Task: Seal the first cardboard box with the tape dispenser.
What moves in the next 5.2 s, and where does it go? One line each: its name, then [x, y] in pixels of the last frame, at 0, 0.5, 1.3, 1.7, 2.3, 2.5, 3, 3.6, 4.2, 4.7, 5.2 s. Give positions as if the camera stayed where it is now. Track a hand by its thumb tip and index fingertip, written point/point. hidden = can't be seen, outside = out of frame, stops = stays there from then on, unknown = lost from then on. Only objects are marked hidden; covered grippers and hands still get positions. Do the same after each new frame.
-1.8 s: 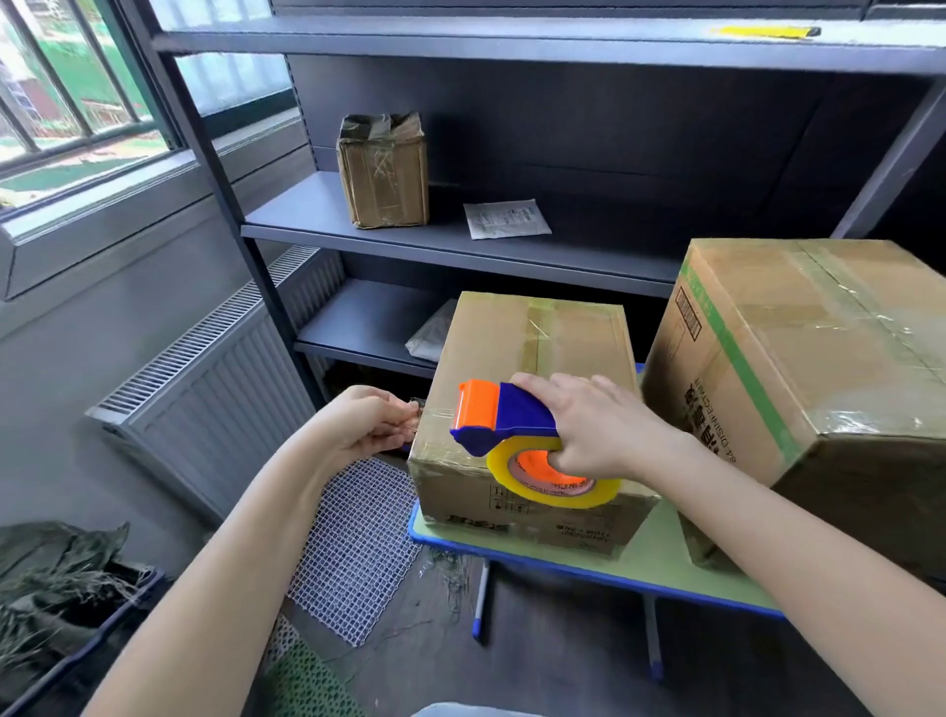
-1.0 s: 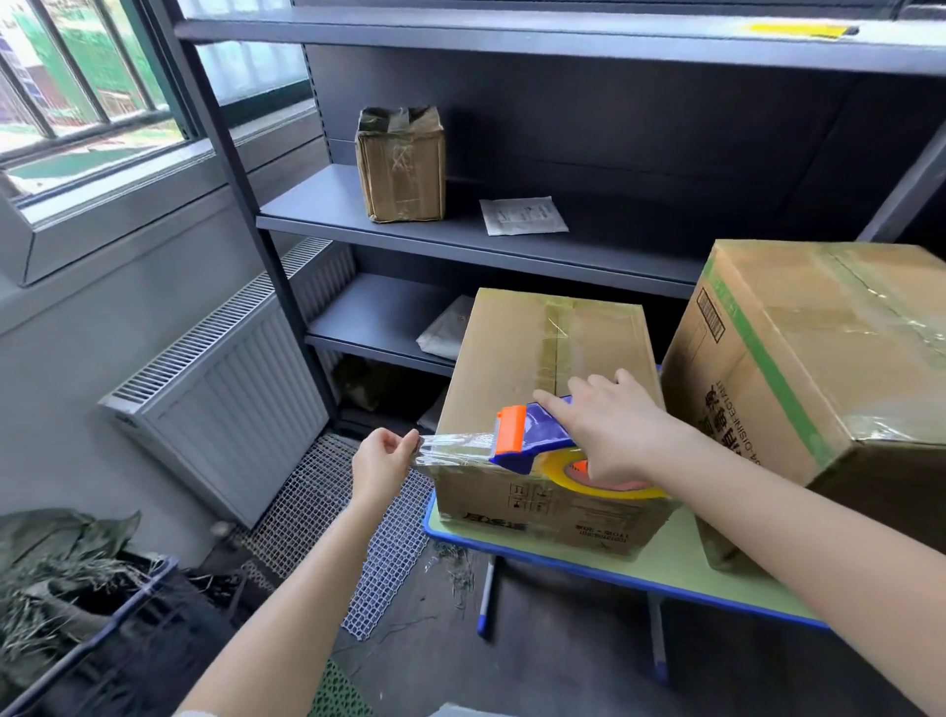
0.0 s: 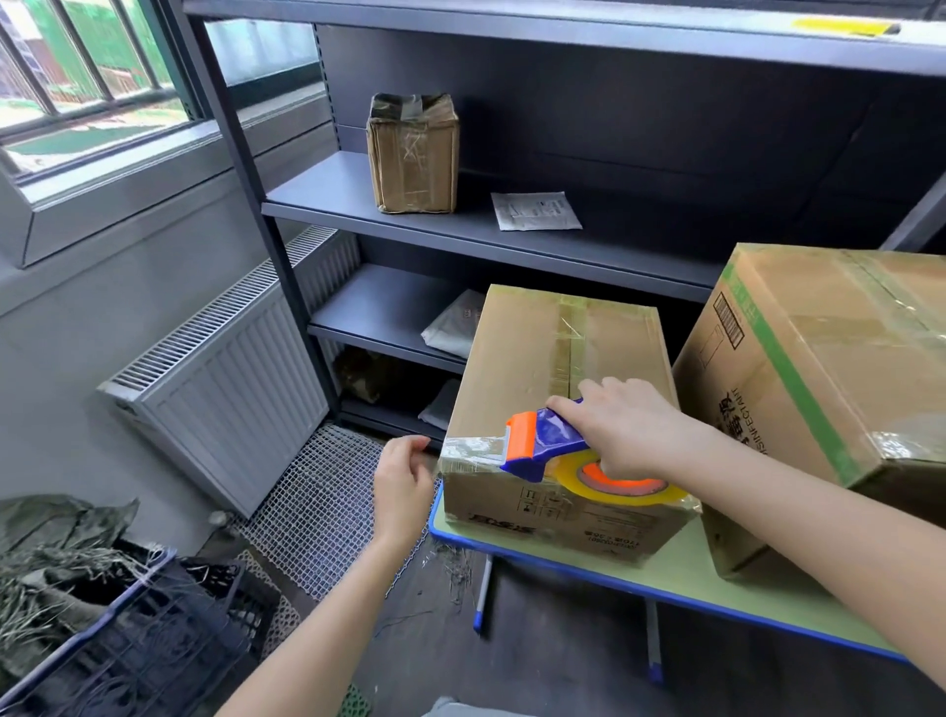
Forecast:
orange and blue tape dispenser with yellow roll: [582, 451] [586, 456] [540, 443] [578, 452] [693, 468] [691, 470] [683, 473] [682, 474] [688, 492] [696, 504] [680, 494]
medium cardboard box with red stripe and black print: [566, 405] [566, 405] [546, 402] [555, 405] [553, 406] [558, 408] [558, 404] [552, 405] [525, 397] [535, 394] [529, 386]
left hand: [419, 466]/[428, 447] [494, 483]/[475, 452] [445, 453]/[438, 428] [457, 453]/[451, 428] [450, 448]/[445, 423] [488, 464]/[461, 417] [561, 479]/[540, 439] [560, 478]/[541, 442] [513, 456]/[501, 425] [627, 501]/[575, 454] [599, 480]/[566, 440]
right hand: [571, 447]/[537, 384] [568, 447]/[534, 379] [534, 433]/[494, 368] [578, 434]/[528, 372] [680, 457]/[624, 383] [671, 459]/[626, 388] [676, 469]/[626, 399] [673, 447]/[623, 385] [689, 479]/[646, 402] [681, 493]/[652, 418] [675, 485]/[643, 408]

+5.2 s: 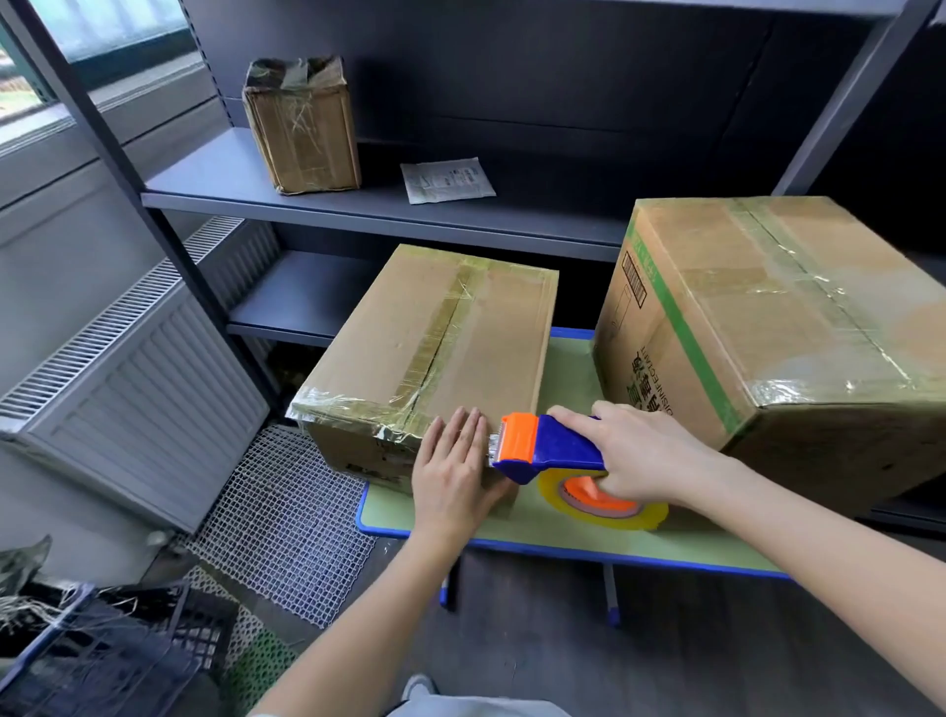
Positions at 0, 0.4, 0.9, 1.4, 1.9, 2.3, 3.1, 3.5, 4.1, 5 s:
orange and blue tape dispenser with yellow roll: [576, 464] [546, 463] [632, 473] [600, 486] [603, 481] [568, 379] [513, 362] [499, 363] stops
medium cardboard box with red stripe and black print: [433, 370] [421, 367] [421, 365] [422, 361] [416, 356] [415, 358] [458, 378] stops
left hand: [509, 457]/[476, 420] [480, 451]/[449, 413] [486, 456]/[448, 415] [478, 445]/[454, 418] [499, 456]/[457, 426] [497, 467]/[470, 426] [379, 435]/[381, 433] [334, 454]/[339, 487] [351, 462]/[325, 488] [427, 462]/[429, 440]
right hand: [575, 455]/[540, 381] [549, 461]/[516, 385] [625, 478]/[583, 400] [587, 474]/[539, 424] [579, 476]/[573, 424] [553, 368]/[577, 304] [515, 422]/[488, 365] [396, 431]/[376, 401] [361, 471]/[346, 450] [454, 458]/[428, 419]

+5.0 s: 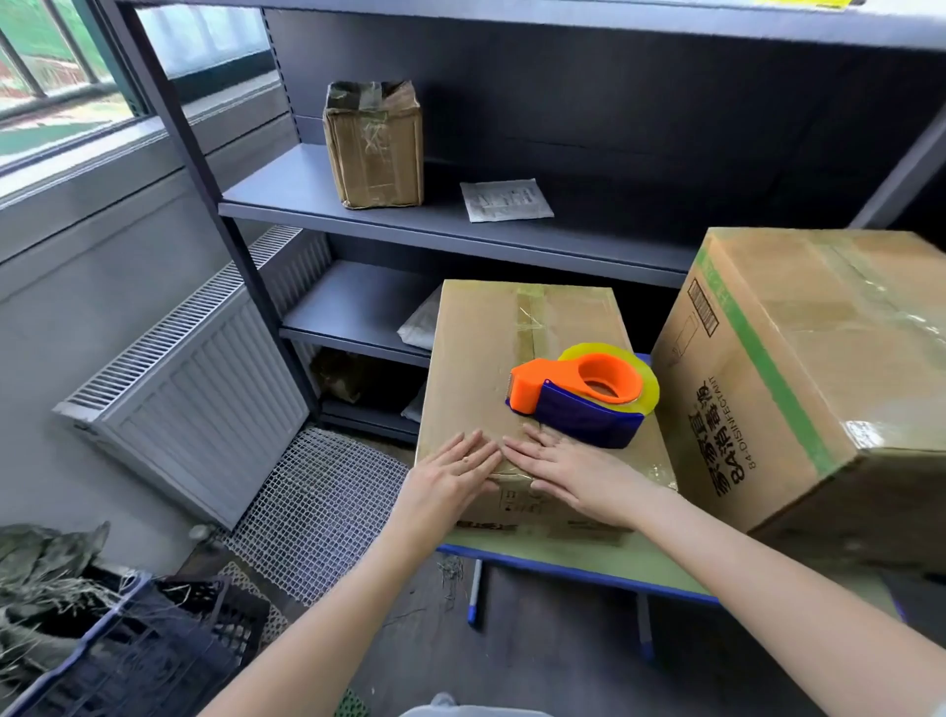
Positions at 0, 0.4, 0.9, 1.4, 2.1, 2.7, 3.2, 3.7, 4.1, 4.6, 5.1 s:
orange and blue tape dispenser with yellow roll: [585, 393] [585, 393] [585, 393] [585, 393] [585, 393] [585, 393] [585, 393] [585, 393] [585, 393] [561, 382] [600, 346]
left hand: [498, 479]/[497, 457] [466, 449]/[469, 435] [544, 467]/[547, 446] [619, 475]/[617, 464] [634, 498]/[629, 465] [634, 475]/[635, 471] [618, 481]/[634, 473] [608, 494]/[628, 480] [595, 474]/[610, 462] [511, 417]/[520, 392] [551, 394]/[557, 352]
right hand: [524, 478]/[498, 436] [534, 465]/[510, 423] [585, 477]/[550, 440] [654, 456]/[626, 430] [628, 475]/[621, 446] [621, 481]/[626, 456] [624, 477]/[628, 461] [626, 480]/[624, 460] [621, 474]/[626, 452] [550, 415]/[563, 377] [593, 376]/[607, 346]

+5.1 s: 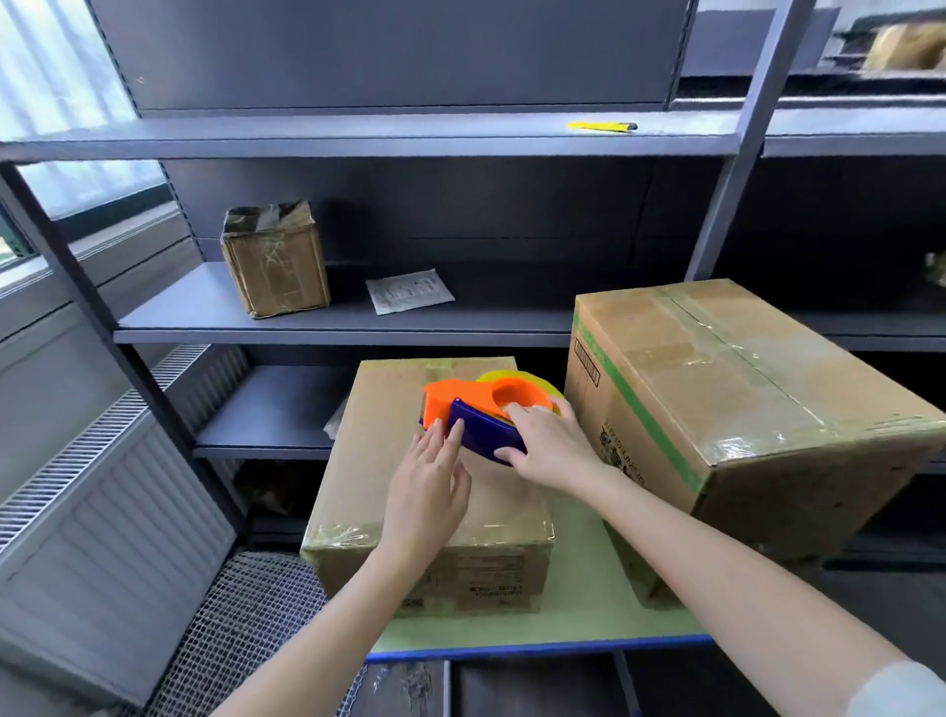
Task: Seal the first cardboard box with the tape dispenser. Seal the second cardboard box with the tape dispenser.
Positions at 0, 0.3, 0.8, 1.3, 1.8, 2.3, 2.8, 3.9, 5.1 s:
orange and blue tape dispenser with yellow roll: [492, 414] [604, 359] [685, 373] [697, 383] stops
medium cardboard box with red stripe and black print: [432, 485] [432, 485] [432, 485] [432, 485] [438, 473] [459, 447] [481, 438] [441, 440] [465, 464]
left hand: [456, 467]/[457, 426] [535, 418]/[544, 384] [634, 426]/[653, 370] [451, 466]/[449, 457] [395, 541]/[346, 488] [419, 517]/[375, 434] [524, 491]/[539, 407] [435, 447]/[366, 349] [521, 516]/[534, 499]
right hand: [492, 443]/[501, 412] [604, 389]/[617, 366] [676, 399]/[686, 360] [489, 458]/[484, 419] [423, 511]/[424, 476] [437, 521]/[449, 444] [499, 499]/[542, 391] [458, 476]/[488, 400] [528, 531]/[557, 451]

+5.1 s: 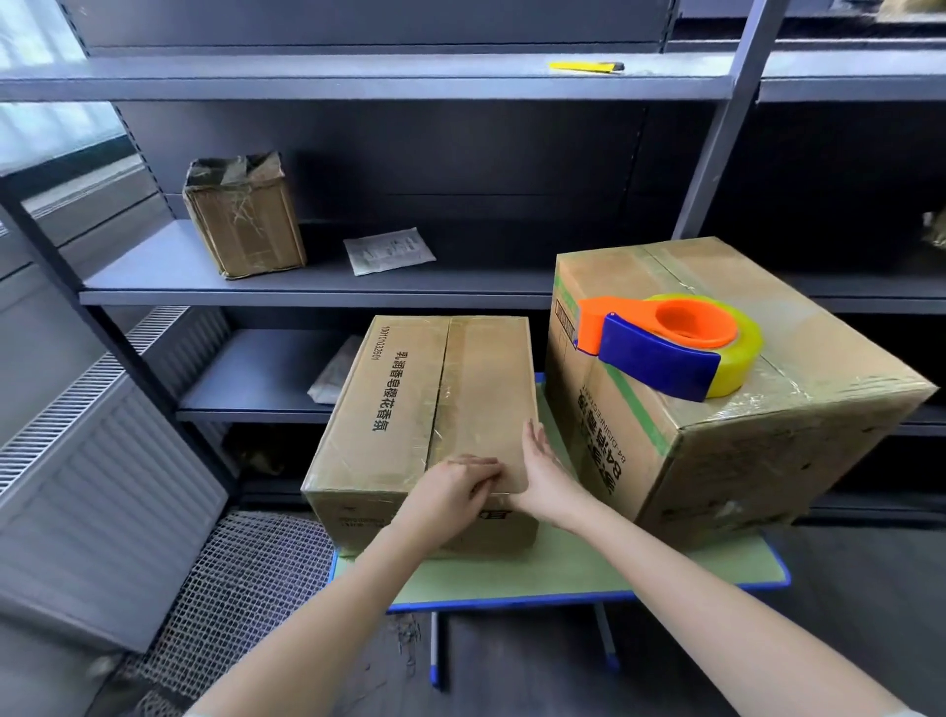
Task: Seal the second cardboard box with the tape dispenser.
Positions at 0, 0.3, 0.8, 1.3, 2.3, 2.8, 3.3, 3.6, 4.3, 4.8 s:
orange and blue tape dispenser with yellow roll: [668, 344] [668, 344] [668, 344] [668, 344] [668, 344] [668, 344] [665, 336] [656, 340] [489, 356] [384, 417]
medium cardboard box with red stripe and black print: [433, 429] [435, 427] [436, 426] [442, 441] [410, 482] stops
left hand: [490, 480]/[504, 462] [389, 461]/[378, 434] [392, 476]/[363, 458] [355, 489]/[376, 433] [455, 591]/[428, 541] [478, 455]/[470, 447] [573, 326]/[582, 310] [555, 319]/[579, 303] [421, 314]/[431, 328] [307, 407]/[305, 409]
right hand: [497, 494]/[529, 415] [432, 504]/[451, 430] [452, 499]/[437, 442] [384, 517]/[441, 435] [424, 538]/[425, 445] [470, 433]/[467, 398] [623, 338]/[622, 320] [631, 347]/[662, 333] [494, 354]/[516, 351] [374, 382]/[383, 387]

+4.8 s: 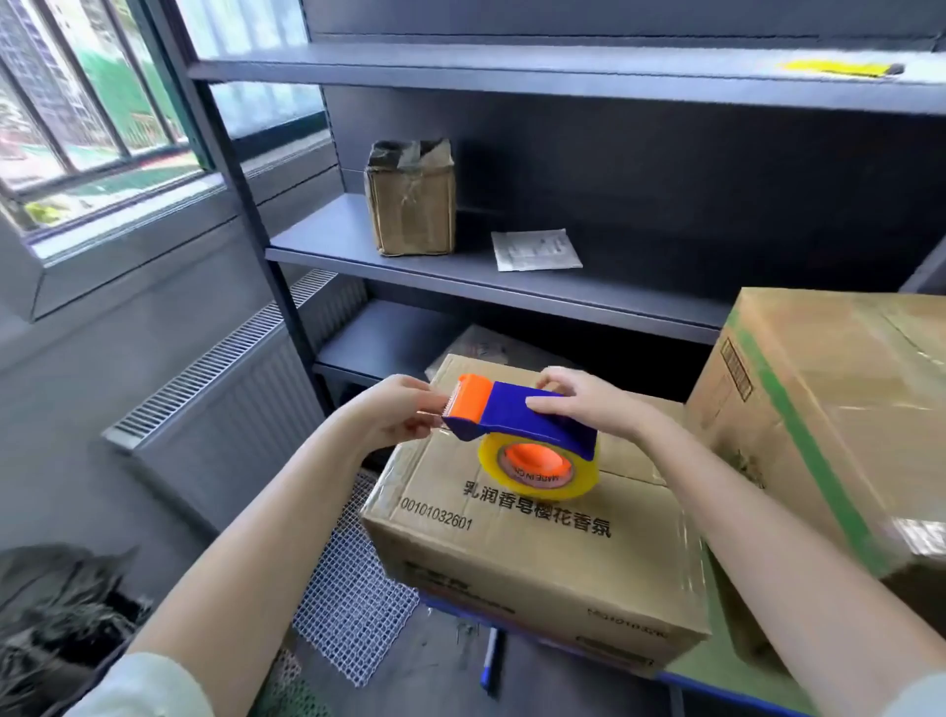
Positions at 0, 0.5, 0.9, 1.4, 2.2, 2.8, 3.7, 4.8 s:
orange and blue tape dispenser with yellow roll: [522, 432] [511, 429] [483, 428] [471, 400] [498, 422] [497, 422] [541, 424] [572, 444]
medium cardboard box with red stripe and black print: [540, 510] [540, 510] [540, 510] [540, 510] [540, 510] [540, 510] [538, 501] [549, 493]
left hand: [452, 405]/[450, 407] [447, 398]/[444, 401] [413, 408]/[408, 411] [397, 372]/[388, 376] [396, 406]/[389, 417] [405, 413]/[425, 398] [449, 448]/[423, 400] [507, 472]/[479, 406]
right hand: [523, 397]/[529, 403] [510, 440]/[513, 369] [477, 400]/[438, 355] [470, 380]/[426, 328] [478, 397]/[449, 364] [476, 400]/[449, 364] [523, 399]/[475, 364] [562, 436]/[516, 391]

